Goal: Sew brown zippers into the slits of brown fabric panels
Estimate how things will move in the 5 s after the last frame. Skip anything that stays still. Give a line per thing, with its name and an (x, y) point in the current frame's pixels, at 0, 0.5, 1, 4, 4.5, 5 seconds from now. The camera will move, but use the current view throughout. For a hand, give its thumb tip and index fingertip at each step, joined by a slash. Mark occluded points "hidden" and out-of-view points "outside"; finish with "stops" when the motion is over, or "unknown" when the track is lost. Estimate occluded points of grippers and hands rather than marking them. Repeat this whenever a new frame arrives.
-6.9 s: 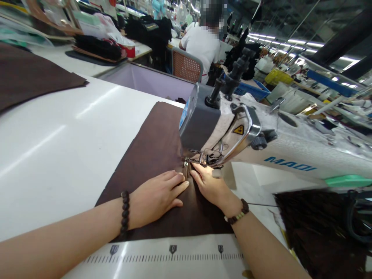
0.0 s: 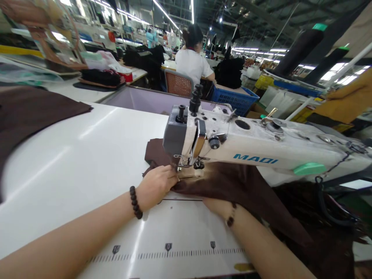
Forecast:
brown fabric panel with zipper: (228, 184) (227, 187) (221, 189) (212, 189) (211, 188) (215, 183)
left hand: (175, 180)/(178, 184) (178, 216)/(176, 189) (178, 197)/(177, 178) (181, 189)/(178, 172) stops

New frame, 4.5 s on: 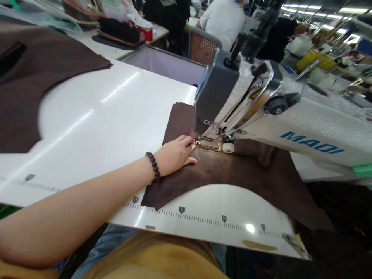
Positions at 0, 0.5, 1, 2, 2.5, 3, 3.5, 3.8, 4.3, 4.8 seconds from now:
brown fabric panel with zipper: (230, 167) (236, 162) (234, 165) (235, 165) (235, 167) (235, 166) (208, 197) (204, 196) (199, 193) (199, 194)
left hand: (197, 161)/(196, 144) (197, 162)/(195, 146) (193, 162)/(194, 148) (192, 159)/(195, 145) (193, 156)/(195, 145) (192, 155)/(194, 144) (195, 169)/(197, 154) (191, 172)/(198, 154) (188, 170)/(196, 153) (188, 168)/(196, 152)

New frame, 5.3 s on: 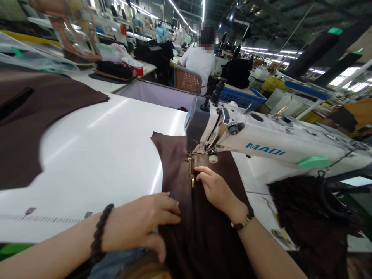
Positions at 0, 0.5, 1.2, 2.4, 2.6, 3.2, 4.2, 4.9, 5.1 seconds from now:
brown fabric panel with zipper: (201, 213) (201, 223) (217, 211) (205, 208) (204, 208) (194, 226) (196, 213) (193, 202) (193, 199)
left hand: (172, 248)/(183, 222) (165, 244)/(183, 243) (183, 234)/(186, 229) (157, 222)/(155, 229) (169, 196)/(176, 196) (181, 238)/(186, 202) (187, 238)/(189, 198) (184, 211)/(189, 180) (185, 203)/(190, 175)
right hand: (203, 180)/(194, 183) (205, 186)/(197, 187) (226, 239)/(215, 220) (208, 252)/(187, 242) outside/(183, 248) (195, 192)/(192, 177) (195, 188)/(192, 174) (195, 171)/(192, 160) (194, 167)/(190, 158)

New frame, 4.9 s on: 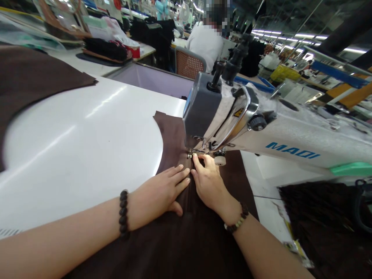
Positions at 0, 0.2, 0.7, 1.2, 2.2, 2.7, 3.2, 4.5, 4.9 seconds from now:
brown fabric panel with zipper: (192, 208) (191, 204) (192, 208) (192, 202) (192, 176) (192, 169) (193, 169) (194, 192) (193, 192)
left hand: (181, 218)/(188, 180) (182, 208)/(190, 174) (183, 224)/(189, 199) (182, 223)/(190, 204) (186, 179)/(191, 169) (187, 170)/(186, 167) (187, 169)/(189, 164) (187, 186)/(188, 161) (187, 185)/(189, 161)
right hand: (195, 171)/(193, 157) (194, 165)/(190, 154) (198, 190)/(193, 172) (198, 189)/(193, 170) (198, 161)/(193, 163) (200, 153)/(192, 156) unknown

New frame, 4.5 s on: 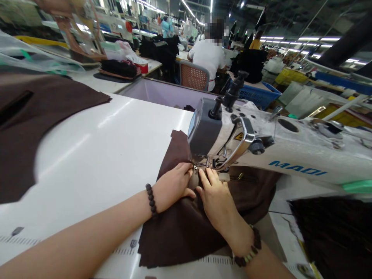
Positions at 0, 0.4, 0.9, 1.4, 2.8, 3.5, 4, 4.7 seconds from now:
brown fabric panel with zipper: (201, 205) (200, 206) (201, 200) (201, 201) (107, 266) (117, 259) (118, 251) (119, 255)
left hand: (194, 199)/(194, 174) (193, 198)/(195, 173) (195, 191)/(193, 171) (194, 192)/(194, 170) (185, 278)/outside unknown
right hand: (200, 186)/(200, 171) (200, 186)/(200, 170) (199, 182)/(199, 168) (199, 182)/(199, 168) outside (220, 275)/(206, 271) (214, 265)/(205, 270) outside

